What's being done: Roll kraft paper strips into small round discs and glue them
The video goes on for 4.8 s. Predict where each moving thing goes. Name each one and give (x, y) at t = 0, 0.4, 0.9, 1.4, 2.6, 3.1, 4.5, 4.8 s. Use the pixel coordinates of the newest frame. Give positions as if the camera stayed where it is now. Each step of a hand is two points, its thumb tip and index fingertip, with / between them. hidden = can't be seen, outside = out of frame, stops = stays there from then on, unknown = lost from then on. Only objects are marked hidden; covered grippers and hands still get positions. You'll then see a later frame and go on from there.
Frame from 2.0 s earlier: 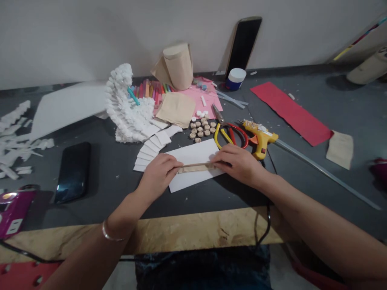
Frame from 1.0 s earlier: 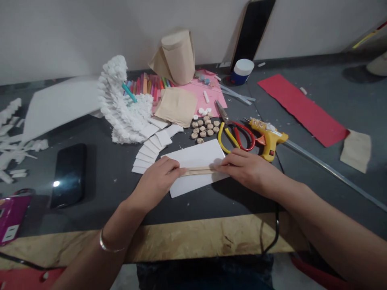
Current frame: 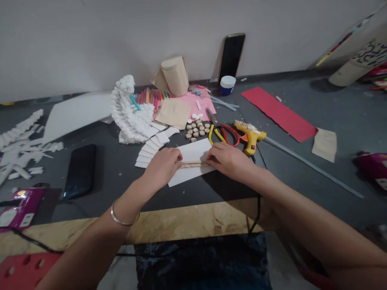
kraft paper strip: (192, 164) (194, 163) (194, 163) (193, 163) (192, 164) (192, 164) (200, 151) (202, 149)
left hand: (180, 162)/(180, 162) (180, 162)/(182, 162) (181, 162)/(183, 164) (180, 162)/(186, 162) (180, 167)/(185, 167) (179, 166)/(183, 166) (199, 145)/(201, 149) (202, 148)/(203, 153)

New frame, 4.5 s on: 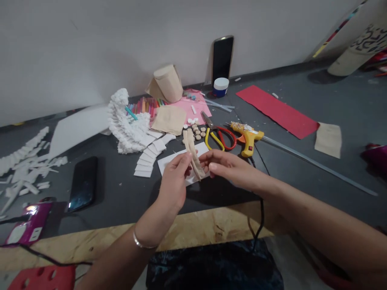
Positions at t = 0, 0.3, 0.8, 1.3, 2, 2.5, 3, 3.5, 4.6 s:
kraft paper strip: (194, 159) (196, 156) (192, 167) (192, 174) (193, 169) (188, 171) stops
left hand: (192, 153)/(196, 156) (195, 156)/(197, 160) (178, 164)/(174, 171) (188, 179)/(189, 176) (188, 176)/(186, 177) (178, 177)/(178, 177) (173, 176)/(173, 178) (171, 175)/(170, 180) (173, 178)/(179, 177)
right hand: (205, 167)/(199, 163) (201, 169)/(206, 174) (205, 174)/(210, 177) (201, 178)/(205, 181) (201, 168)/(199, 169) (203, 169)/(203, 170) (204, 168)/(206, 167) stops

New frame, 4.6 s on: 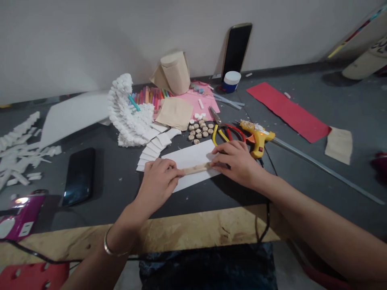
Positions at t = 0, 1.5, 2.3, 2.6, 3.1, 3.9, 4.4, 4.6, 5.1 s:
left hand: (178, 175)/(184, 175) (190, 175)/(186, 178) (187, 174)/(184, 177) (187, 172)/(184, 177) (185, 172)/(183, 177) (195, 173)/(194, 176) (196, 174)/(194, 176) (196, 173)/(194, 177) (196, 174)/(190, 177)
right hand: (214, 164)/(212, 166) (204, 168)/(206, 169) (207, 170)/(211, 169) (207, 169)/(210, 168) (207, 168)/(213, 168) (206, 170)/(206, 168) (203, 171)/(204, 171) (205, 169)/(206, 171) (204, 170)/(211, 170)

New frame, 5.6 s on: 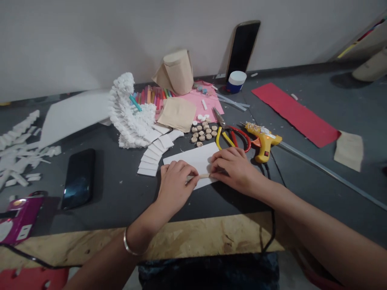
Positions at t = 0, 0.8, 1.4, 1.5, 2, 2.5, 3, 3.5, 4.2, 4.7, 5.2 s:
kraft paper strip: (204, 176) (208, 178) (208, 178) (210, 177) (223, 164) (222, 163) (222, 162) (224, 163) (231, 158) (235, 151) (237, 149)
left hand: (198, 177)/(197, 177) (203, 180)/(203, 179) (201, 179)/(204, 180) (203, 177)/(205, 180) (224, 166)/(222, 167) (216, 166)/(214, 169) (214, 165)/(217, 166) (218, 169)/(214, 162) (213, 164)/(213, 160) (221, 168)/(218, 170) (228, 177)/(221, 178)
right hand: (212, 174)/(213, 171) (208, 179)/(209, 173) (214, 178)/(213, 180) (214, 179)/(213, 176) (226, 166)/(223, 169) (228, 161)/(224, 162) (228, 161)/(225, 163) (224, 164)/(225, 165) (232, 157)/(233, 159) (233, 149)/(234, 154) (231, 149)/(235, 154)

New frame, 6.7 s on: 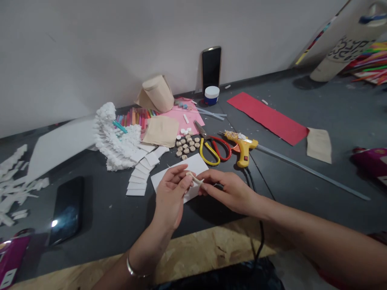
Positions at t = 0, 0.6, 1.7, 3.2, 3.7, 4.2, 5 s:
kraft paper strip: (194, 177) (201, 179) (200, 184) (201, 181) stops
left hand: (192, 175)/(186, 170) (198, 177)/(195, 175) (198, 181)/(197, 187) (197, 184)/(201, 186) (198, 182)/(201, 185) stops
right hand: (203, 186)/(197, 186) (203, 184)/(201, 185) (203, 184)/(204, 190) (202, 182)/(205, 189) (204, 183)/(204, 189) (205, 182)/(203, 185) (205, 184)/(205, 187)

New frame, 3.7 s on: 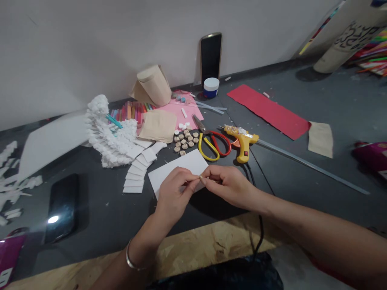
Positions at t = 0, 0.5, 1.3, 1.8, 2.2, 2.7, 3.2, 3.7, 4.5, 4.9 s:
left hand: (197, 179)/(199, 182) (196, 179)/(200, 178) (196, 177)/(198, 179) (197, 178)/(199, 178) (199, 178)/(202, 175) (199, 176)/(196, 178) (198, 177)/(198, 180) (205, 185)/(194, 183) (201, 181)/(199, 180) (206, 187)/(195, 186)

